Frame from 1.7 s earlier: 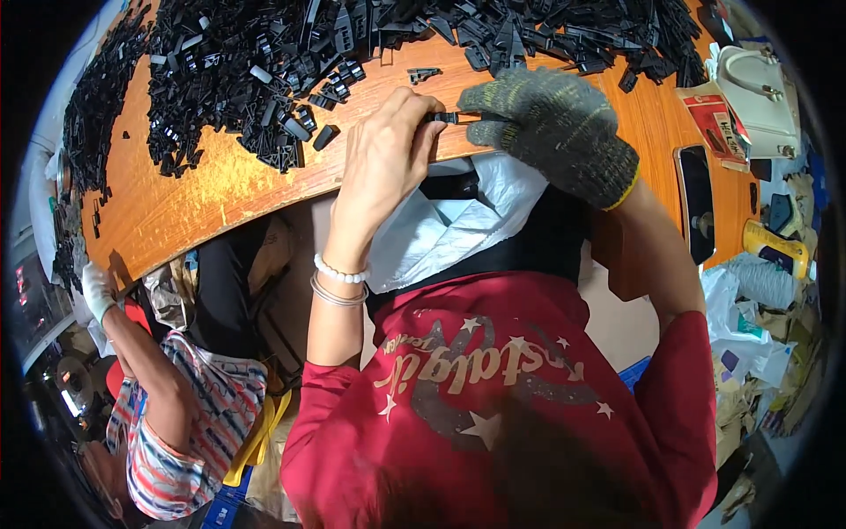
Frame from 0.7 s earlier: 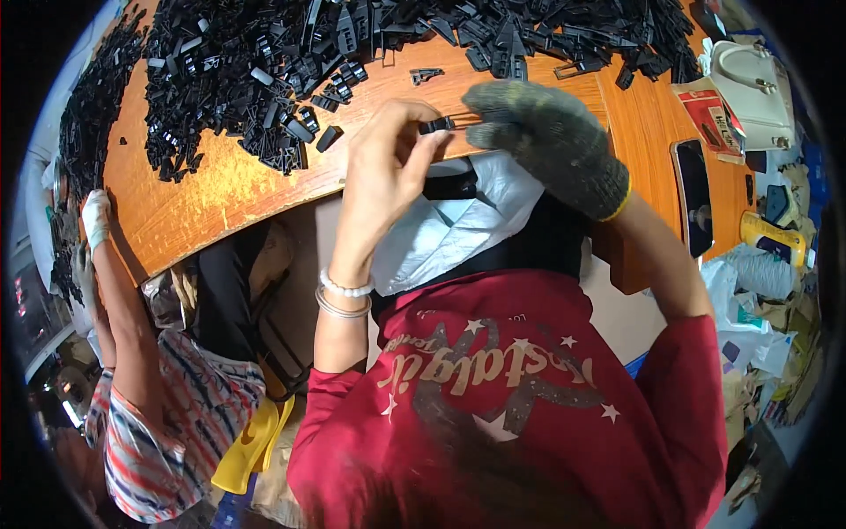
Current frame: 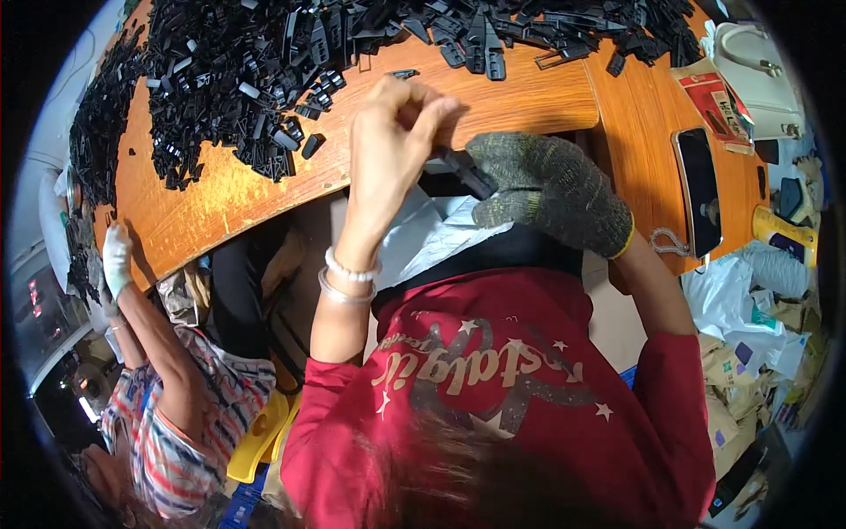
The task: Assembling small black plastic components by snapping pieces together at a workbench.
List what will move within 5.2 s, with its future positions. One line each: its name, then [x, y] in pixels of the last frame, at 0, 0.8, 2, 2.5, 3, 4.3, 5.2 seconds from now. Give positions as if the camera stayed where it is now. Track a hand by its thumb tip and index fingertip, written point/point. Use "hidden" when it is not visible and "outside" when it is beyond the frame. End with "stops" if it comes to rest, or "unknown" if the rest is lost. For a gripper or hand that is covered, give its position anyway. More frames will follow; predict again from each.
small black plastic clip: [403, 74] [407, 78] [447, 121] [440, 118] [418, 126] hidden hidden
long black plastic piece with wire loop: hidden [476, 95] [471, 118] [472, 120] [474, 121] hidden hidden
left hand: [454, 103]/[437, 106] [414, 87]/[409, 81] [454, 133]/[444, 120] [447, 128]/[437, 119] [428, 131]/[422, 120] [466, 59]/[428, 69] [420, 137]/[416, 127]
right hand: [490, 206]/[472, 160] [498, 139]/[474, 112] [490, 148]/[469, 120] [463, 145]/[453, 123] [489, 141]/[472, 115] [512, 203]/[503, 177] [483, 147]/[457, 129]

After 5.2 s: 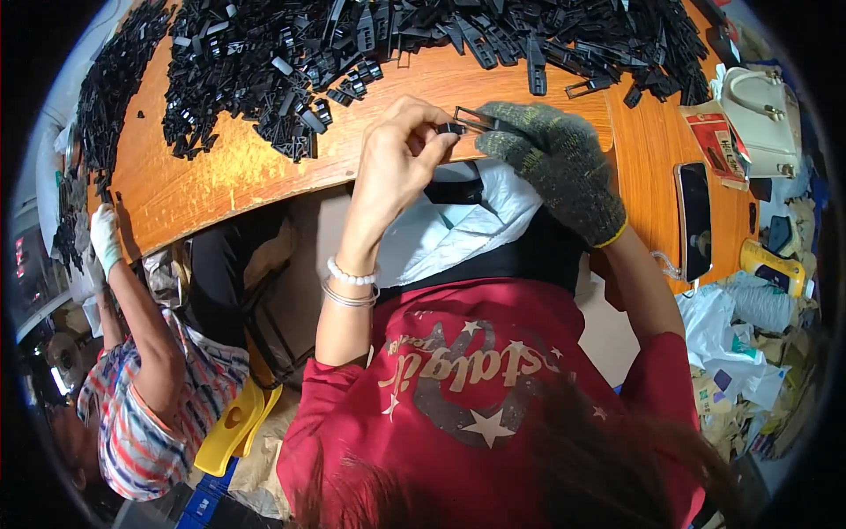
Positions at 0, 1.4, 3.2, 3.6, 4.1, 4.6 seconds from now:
small black plastic clip: [449, 128] [466, 148] hidden hidden hidden hidden
long black plastic piece with wire loop: [489, 123] [520, 145] hidden hidden hidden hidden
small black plastic clip: hidden hidden [426, 101] [441, 101] [466, 109] hidden
long black plastic piece with wire loop: hidden hidden [509, 107] [499, 108] [487, 110] hidden
left hand: [446, 141]/[443, 130] [461, 149]/[465, 136] [433, 117]/[415, 84] [430, 110]/[431, 94] [452, 116]/[455, 100] [460, 122]/[461, 109]
right hand: [506, 158]/[485, 138] [512, 163]/[506, 129] [518, 138]/[507, 114] [509, 139]/[504, 105] [515, 154]/[490, 109] [479, 136]/[472, 106]

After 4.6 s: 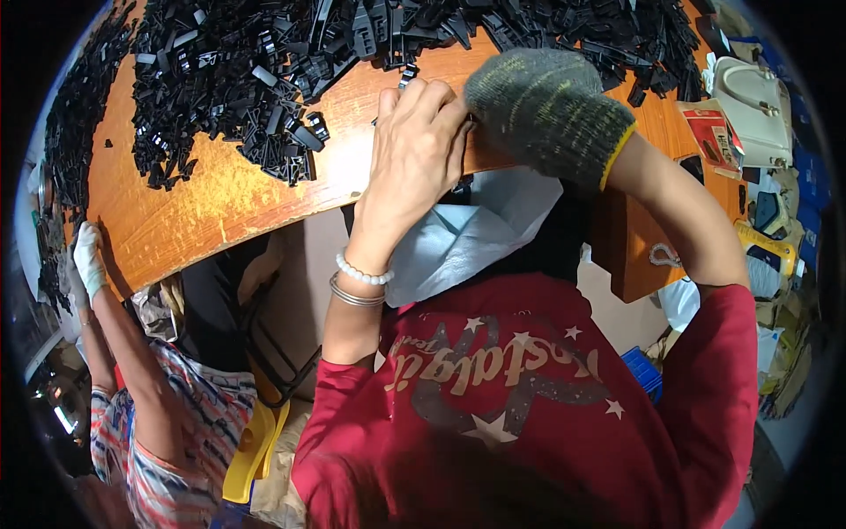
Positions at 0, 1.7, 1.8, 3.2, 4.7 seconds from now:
long black plastic piece with wire loop: hidden [543, 66] [544, 72] [509, 133] hidden
small black plastic clip: hidden [402, 133] [402, 133] [483, 129] hidden
left hand: [462, 129]/[464, 116] [554, 91]/[510, 82] [554, 97]/[514, 92] [476, 137]/[471, 125] [522, 127]/[507, 125]
right hand: [486, 145]/[477, 113] [550, 189]/[537, 171] [561, 178]/[545, 161] [521, 150]/[504, 117] [516, 224]/[504, 193]

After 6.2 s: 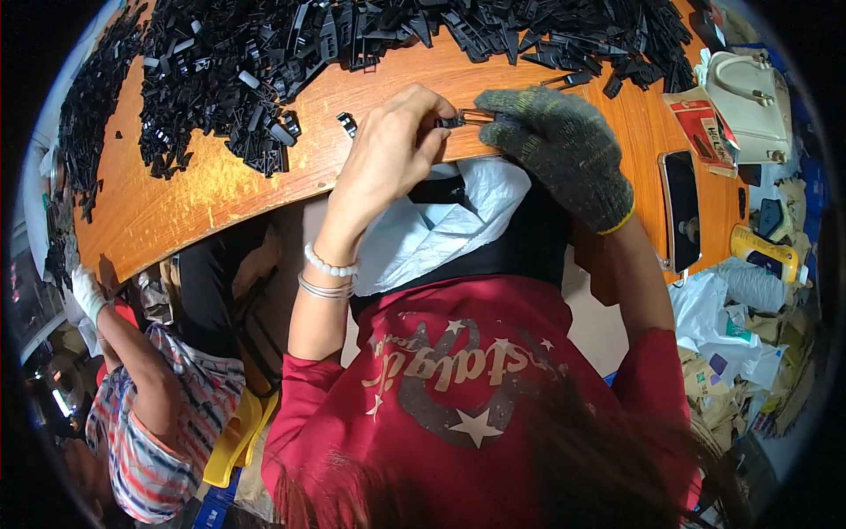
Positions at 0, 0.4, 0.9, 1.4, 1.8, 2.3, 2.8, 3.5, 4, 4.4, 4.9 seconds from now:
small black plastic clip: [449, 122] [452, 123] [446, 128] [441, 132] [463, 164] [436, 180] hidden hidden hidden hidden hidden
long black plastic piece with wire loop: [484, 116] [482, 122] [479, 124] [475, 127] [497, 160] [469, 178] hidden hidden hidden hidden hidden
small black plastic clip: [348, 124] [348, 124] [348, 124] [348, 124] [348, 124] [348, 124] [348, 124] [348, 124] [354, 127] [420, 132] [419, 134]
long black plastic piece with wire loop: [567, 81] [567, 81] [567, 81] [567, 81] [567, 81] [567, 81] [571, 83] [563, 79] [469, 130] [460, 136] [455, 137]
left hand: [441, 132]/[443, 117] [443, 134]/[440, 121] [448, 143]/[444, 130] [446, 141]/[434, 125] [452, 155]/[447, 152] [444, 161]/[426, 169] [540, 83]/[528, 78] [547, 92]/[524, 83] [357, 136]/[364, 102] [420, 141]/[417, 128] [415, 149]/[411, 138]
right hand: [501, 138]/[490, 109] [505, 145]/[488, 109] [464, 147]/[468, 117] [486, 145]/[481, 109] [496, 175]/[483, 143] [480, 198]/[464, 160] [480, 213]/[474, 178] [543, 165]/[543, 141] [490, 155]/[471, 128] [477, 151]/[456, 122] [469, 158]/[450, 127]

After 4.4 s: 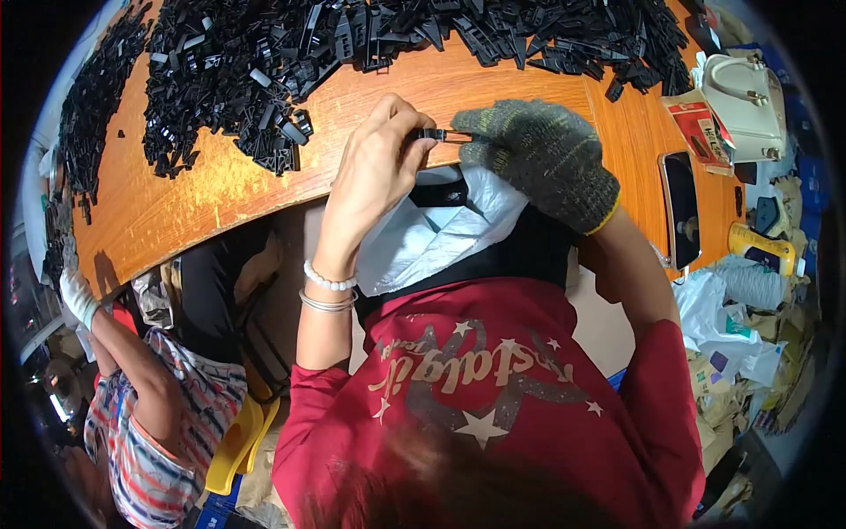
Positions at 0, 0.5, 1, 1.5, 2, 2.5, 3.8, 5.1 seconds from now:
small black plastic clip: [431, 134] [430, 135] [429, 137] [458, 163] hidden hidden hidden hidden
long black plastic piece with wire loop: [469, 138] [466, 138] [462, 139] [484, 164] hidden hidden hidden hidden
left hand: [430, 142]/[427, 130] [425, 150]/[422, 139] [427, 146]/[424, 136] [451, 162]/[454, 148] [322, 12]/[311, 7] [399, 25]/[386, 18] [384, 160]/[373, 146] [419, 162]/[413, 148]
right hand: [485, 153]/[465, 124] [478, 159]/[458, 129] [480, 164]/[472, 141] [488, 186]/[468, 150] [484, 224]/[466, 198] [429, 177]/[409, 156] [460, 178]/[452, 148] [468, 168]/[453, 142]

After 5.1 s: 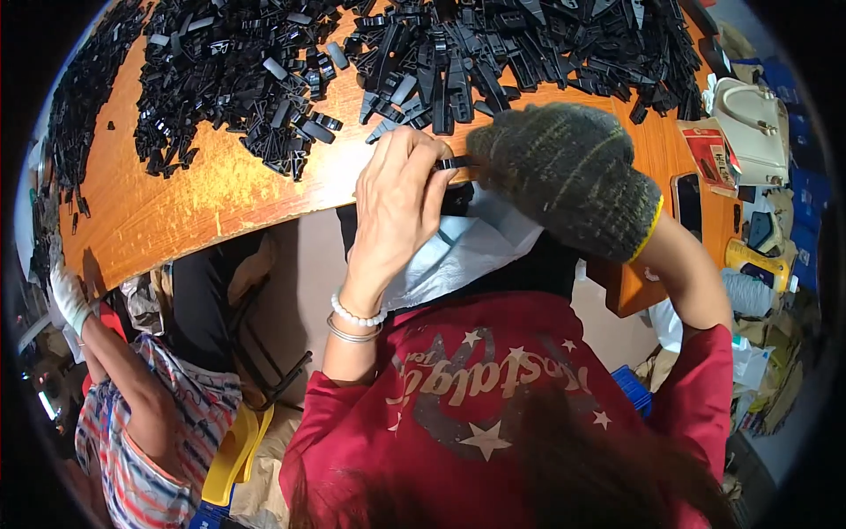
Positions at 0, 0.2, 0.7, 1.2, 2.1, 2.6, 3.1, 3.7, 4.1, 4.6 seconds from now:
long black plastic piece with wire loop: [476, 161] [477, 165] [479, 175] [487, 209] hidden hidden hidden hidden hidden hidden
small black plastic clip: [451, 163] [447, 165] [438, 172] [452, 219] hidden hidden hidden hidden hidden hidden
small black plastic clip: hidden hidden hidden hidden [380, 110] [416, 157] [419, 156] stops
long black plastic piece with wire loop: hidden hidden hidden hidden hidden [397, 118] [452, 150] [456, 154] hidden hidden
left hand: [444, 173]/[441, 158] [443, 175]/[441, 154] [427, 183]/[424, 170] [407, 199]/[450, 202] [374, 127]/[377, 109] [382, 133]/[366, 122] [413, 161]/[408, 157] [419, 165]/[414, 150] stops
right hand: [498, 183]/[485, 155] [488, 185]/[473, 157] [500, 202]/[492, 173] [508, 226]/[488, 195] [489, 225]/[476, 197] [495, 205]/[485, 178] [483, 182]/[483, 131] [480, 182]/[462, 147] [463, 187]/[442, 155] [463, 184]/[435, 153]

